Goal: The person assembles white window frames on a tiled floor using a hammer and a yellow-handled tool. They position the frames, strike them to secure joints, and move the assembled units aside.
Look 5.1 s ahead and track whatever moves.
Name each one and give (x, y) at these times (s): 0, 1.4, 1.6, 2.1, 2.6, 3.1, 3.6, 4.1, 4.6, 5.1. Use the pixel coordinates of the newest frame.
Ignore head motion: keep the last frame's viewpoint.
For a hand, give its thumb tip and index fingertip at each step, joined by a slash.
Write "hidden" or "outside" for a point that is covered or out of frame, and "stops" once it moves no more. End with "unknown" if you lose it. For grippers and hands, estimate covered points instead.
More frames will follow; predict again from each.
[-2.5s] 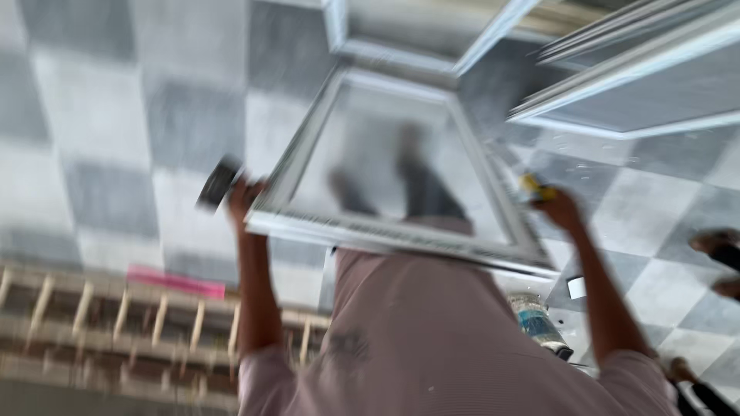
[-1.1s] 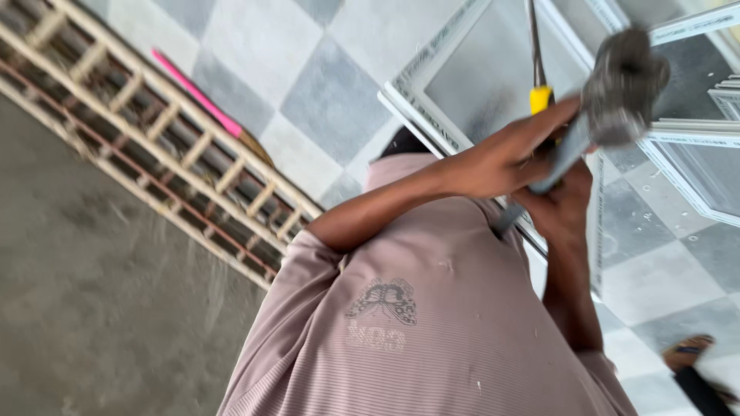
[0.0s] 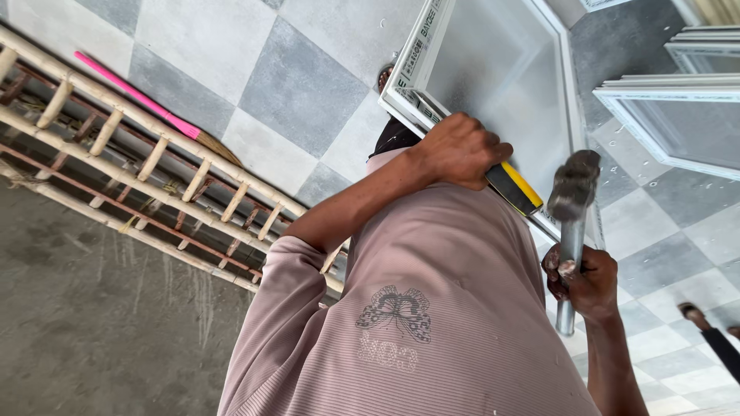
metal hammer: (573, 199) (610, 314) (522, 222) (570, 253) (570, 287) (526, 242) (556, 302) (557, 277) (542, 250) (540, 263)
yellow-handled chisel: (483, 161) (465, 154) (453, 161) (478, 152) (488, 152) (475, 148) (459, 147) (480, 187) (465, 156) (462, 130)
left hand: (476, 165)/(487, 155) (466, 163)/(474, 151) (449, 168)/(462, 157) (472, 161)/(479, 152) (482, 163)/(493, 150) (470, 162)/(483, 149) (453, 154)/(462, 148) (475, 197)/(483, 181) (461, 158)/(465, 152) (460, 143)/(466, 131)
right hand: (559, 255)/(551, 261) (547, 267)/(565, 259) (527, 238)/(544, 243) (563, 277)/(558, 264) (554, 265)/(567, 253) (544, 256)/(550, 253) (545, 254)/(548, 256) (565, 272)/(576, 270) (551, 262)/(561, 257) (558, 261)/(581, 249)

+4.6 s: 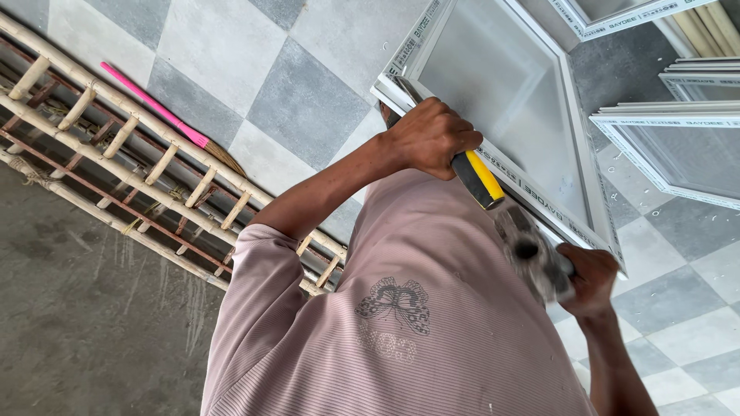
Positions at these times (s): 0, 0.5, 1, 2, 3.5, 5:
metal hammer: (534, 251) (531, 262) (550, 264) (613, 266) (581, 263) (607, 279)
yellow-handled chisel: (456, 150) (454, 126) (460, 153) (477, 172) (436, 192) (473, 188)
left hand: (453, 153)/(456, 146) (452, 138)/(458, 126) (457, 156)/(462, 146) (472, 181)/(478, 167) (455, 192)/(437, 191) (471, 197)/(472, 183)
right hand: (542, 261)/(553, 259) (548, 259)/(573, 249) (561, 264)/(574, 253) (590, 248)/(603, 261) (564, 279)/(584, 273) (588, 267)/(604, 273)

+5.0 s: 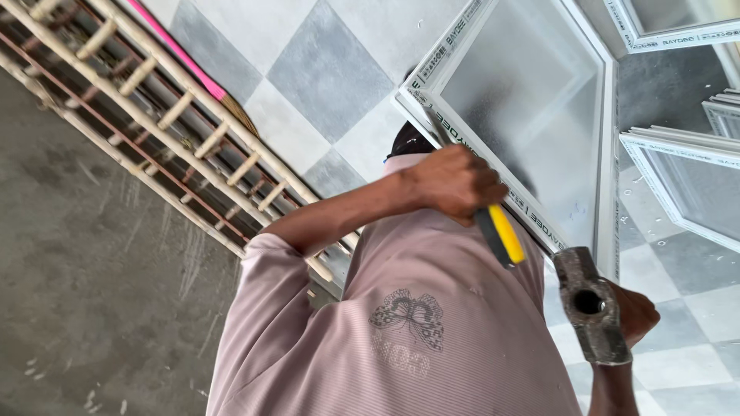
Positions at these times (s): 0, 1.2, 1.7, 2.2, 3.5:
metal hammer: (591, 305) (553, 237) (620, 318) (507, 385) (462, 394)
yellow-handled chisel: (479, 194) (438, 127) (533, 193) (670, 245) (559, 328)
white window frame with frosted glass: (530, 102) (530, 102) (587, 140) (588, 141) (629, 156)
left hand: (475, 203)/(479, 189) (438, 136)/(449, 115) (545, 226)/(539, 192) (641, 281)/(647, 263) (557, 356)/(564, 339)
right hand: (576, 290)/(590, 298) (557, 259)/(569, 256) (558, 320)/(539, 315) (490, 383)/(458, 353) (460, 391)/(443, 374)

